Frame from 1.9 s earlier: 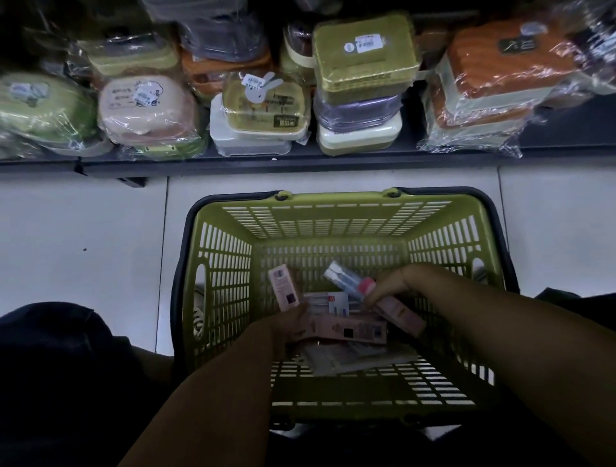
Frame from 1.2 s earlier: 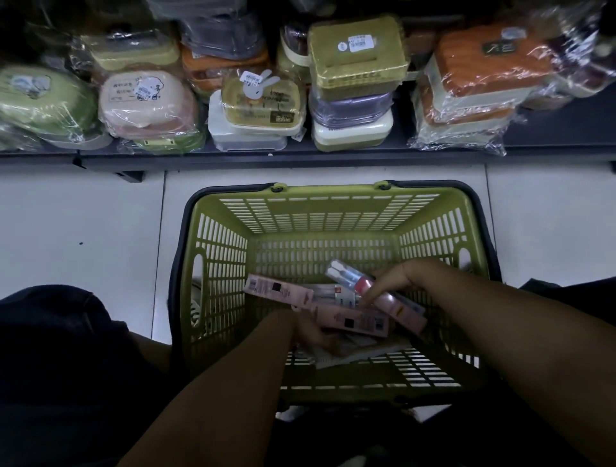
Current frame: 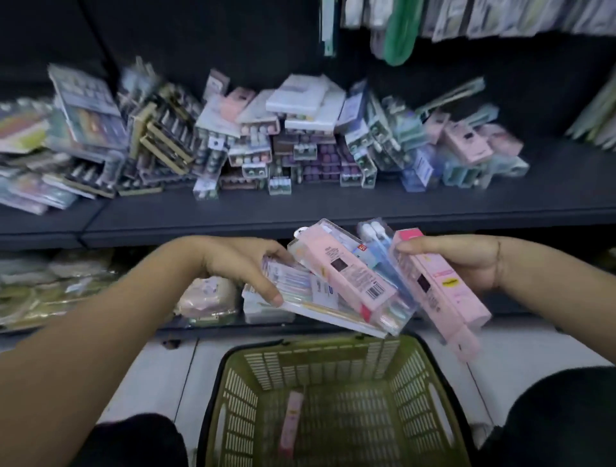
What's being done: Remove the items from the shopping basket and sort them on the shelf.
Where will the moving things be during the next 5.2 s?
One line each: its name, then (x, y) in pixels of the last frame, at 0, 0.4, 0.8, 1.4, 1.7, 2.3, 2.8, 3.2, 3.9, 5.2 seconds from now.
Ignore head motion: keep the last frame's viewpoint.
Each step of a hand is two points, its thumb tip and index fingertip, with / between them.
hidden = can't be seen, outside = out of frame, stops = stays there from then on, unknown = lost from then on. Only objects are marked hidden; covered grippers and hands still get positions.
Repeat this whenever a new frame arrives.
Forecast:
bunch of toothbrush packs and pink boxes: (371, 281) (388, 159) (399, 103) (394, 108) (395, 111) (397, 95) (397, 99) hidden hidden (403, 103)
pink toothbrush box: (291, 424) (291, 424) (291, 424) (291, 424) (291, 424) (291, 424) (291, 424) (291, 424) (319, 405) (437, 182)
left hand: (280, 305)/(296, 267) (299, 178)/(305, 147) (349, 106)/(314, 92) (338, 90)/(284, 80) (333, 80)/(291, 61) (404, 113)/(387, 83) (345, 231)/(342, 223) (289, 366)/(271, 341) (316, 428)/(312, 428) (355, 239)/(346, 221)
right hand: (421, 262)/(391, 277) (454, 100)/(424, 143) (444, 52)/(438, 87) (417, 68)/(415, 88) (418, 55)/(418, 75) (401, 106)/(414, 78) (400, 107)/(417, 83) (318, 382)/(325, 380) (313, 415)/(319, 416) (436, 181)/(441, 169)

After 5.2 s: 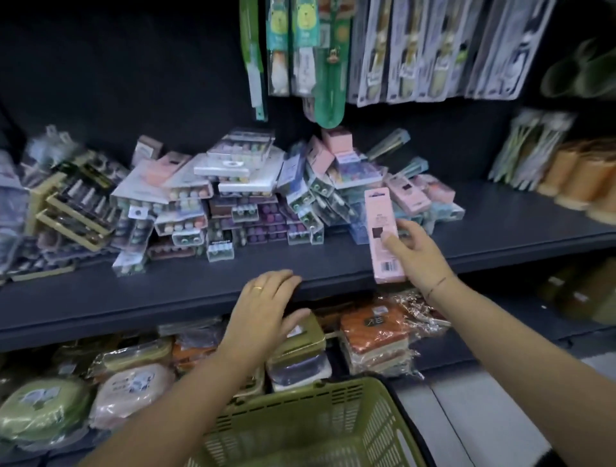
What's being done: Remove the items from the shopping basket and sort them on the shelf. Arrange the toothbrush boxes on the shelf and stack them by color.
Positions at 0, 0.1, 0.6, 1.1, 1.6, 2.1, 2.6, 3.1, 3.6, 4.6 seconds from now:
pink toothbrush box: (384, 236) (405, 216) (457, 179) (470, 199) (476, 195) (473, 193) (468, 191) stops
pink toothbrush box: (407, 194) (407, 194) (407, 194) (408, 181) (416, 188) (447, 184) (496, 172) (519, 174) (512, 186) (491, 181)
left hand: (307, 307)/(296, 285) (331, 292)/(318, 265) (427, 218)/(415, 183) (435, 202)/(413, 182) (422, 203)/(407, 187) (448, 199)/(441, 184) (489, 179)/(480, 171) (507, 194)/(469, 185) (489, 198)/(454, 186) (474, 206)/(453, 184)
right hand: (383, 234)/(386, 221) (405, 212)/(412, 200) (461, 176)/(465, 170) (471, 207)/(477, 195) (492, 209)/(486, 193) (475, 204)/(474, 190) (485, 180)/(481, 156) (527, 182)/(519, 187) (509, 192)/(510, 187) (478, 197)/(478, 179)

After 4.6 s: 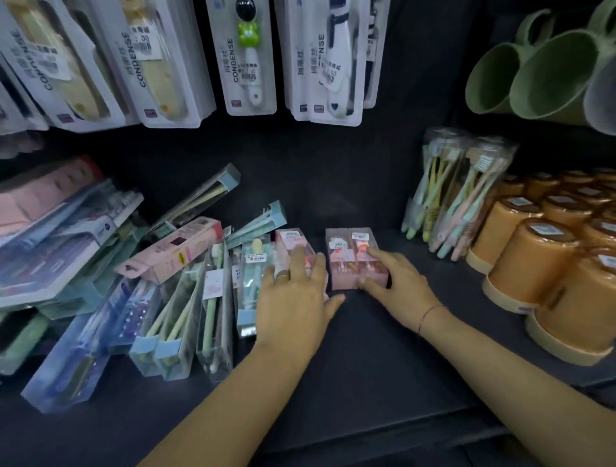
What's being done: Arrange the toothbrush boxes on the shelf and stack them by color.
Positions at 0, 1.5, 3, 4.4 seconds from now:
pink toothbrush box: (341, 258) (372, 260) (360, 263) (360, 263)
pink toothbrush box: (369, 256) (398, 258) (386, 260) (386, 260)
pink toothbrush box: (295, 248) (343, 258) (330, 267) (330, 267)
clear blue toothbrush box with white back: (296, 303) (296, 303) (308, 296) (322, 305)
left hand: (337, 300)/(312, 256) (391, 297)/(370, 256) (245, 346)/(221, 318) (237, 342)/(218, 322)
right hand: (356, 277)/(366, 243) (398, 283)/(393, 256) (322, 335)/(332, 324) (329, 355)/(340, 325)

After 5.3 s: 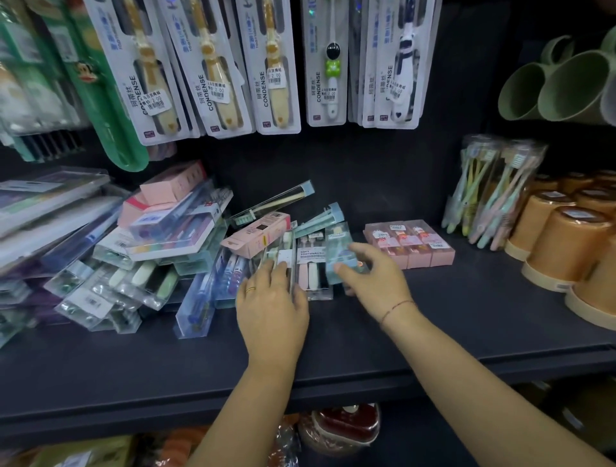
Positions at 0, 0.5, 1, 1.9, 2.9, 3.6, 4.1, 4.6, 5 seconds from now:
clear teal toothbrush box: (340, 253) (342, 257) (345, 271) stops
clear teal toothbrush box: (319, 221) (319, 221) (319, 221) (315, 213) (336, 238) (340, 237) (344, 238) (345, 237) (349, 241)
clear soft toothbrush multipack: (285, 252) (285, 252) (285, 252) (285, 252) (285, 252) (285, 252) (285, 249) (299, 269) (305, 287)
left hand: (292, 291)/(280, 272) (292, 290)/(281, 270) (307, 277)/(291, 268) (299, 270)/(290, 267) (300, 269)/(290, 265) (301, 268)/(290, 264) (291, 287)/(286, 266) (339, 310)/(304, 260) (296, 300)/(282, 282)
right hand: (331, 265)/(341, 243) (326, 292)/(339, 246) (340, 239)/(357, 219) (322, 212)/(335, 195) (333, 278)/(349, 244) (331, 277)/(344, 237) (339, 275)/(361, 224) (337, 271)/(348, 236) (344, 263)/(351, 243)

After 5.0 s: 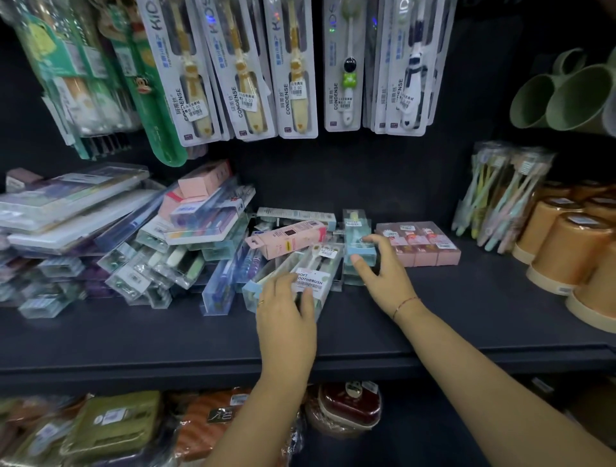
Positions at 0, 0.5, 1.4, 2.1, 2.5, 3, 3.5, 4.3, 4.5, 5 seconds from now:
pink toothbrush box: (287, 239) (287, 239) (305, 199) (422, 225) (417, 230) stops
clear teal box with cream toothbrush: (296, 218) (296, 218) (296, 218) (296, 218) (296, 218) (296, 218) (296, 218) (308, 216) (306, 218) (297, 193)
clear soft toothbrush multipack: (316, 274) (312, 262) (312, 262) (312, 262) (312, 262) (312, 262) (308, 278) (318, 258) (319, 257) (320, 249)
left hand: (308, 287)/(295, 270) (278, 284)/(253, 267) (316, 285)/(304, 254) (329, 280)/(314, 267) (346, 285)/(318, 267) (323, 273)/(302, 260) (287, 269)/(287, 264) (313, 220)/(299, 205) (308, 227)/(290, 210) (300, 201)/(270, 205)
right hand: (353, 257)/(360, 239) (347, 277)/(355, 260) (305, 214)/(308, 187) (418, 210)/(429, 207) (410, 243)/(416, 223) (334, 262)/(339, 248) (311, 290)/(329, 279) (324, 294)/(341, 282) (326, 293)/(336, 283) (326, 279)/(319, 289)

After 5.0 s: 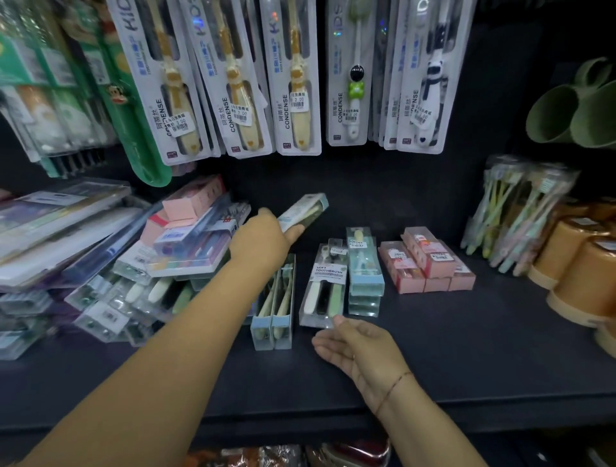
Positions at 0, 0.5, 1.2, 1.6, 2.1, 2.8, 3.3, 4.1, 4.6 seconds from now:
clear teal box with cream toothbrush: (296, 215) (332, 317) (419, 270) (380, 275) (377, 302) stops
clear soft toothbrush multipack: (325, 286) (343, 281) (343, 281) (343, 281) (343, 281) (298, 280) (298, 291) (310, 281) (310, 281)
clear toothbrush box with blue end: (264, 310) (264, 310) (264, 310) (264, 310) (264, 310) (264, 310) (222, 324) outside (51, 334)
clear toothbrush box with blue end: (284, 303) (284, 303) (284, 303) (284, 303) (284, 303) (284, 303) (284, 303) (246, 304) (236, 303)
left hand: (299, 222)/(266, 226) (331, 294)/(345, 330) (366, 261)/(356, 242) (359, 282)/(353, 255) (328, 334)/(300, 268) (285, 329)/(271, 279) (277, 343)/(264, 288) (176, 300)/(163, 283) (205, 308)/(188, 286)
right hand: (331, 315)/(323, 325) (378, 296)/(386, 242) (425, 289)/(440, 263) (377, 299)/(383, 273) (387, 287)/(392, 289) (334, 287)/(318, 301) (290, 308)/(293, 329) (251, 304)/(260, 322) (249, 306)/(263, 336)

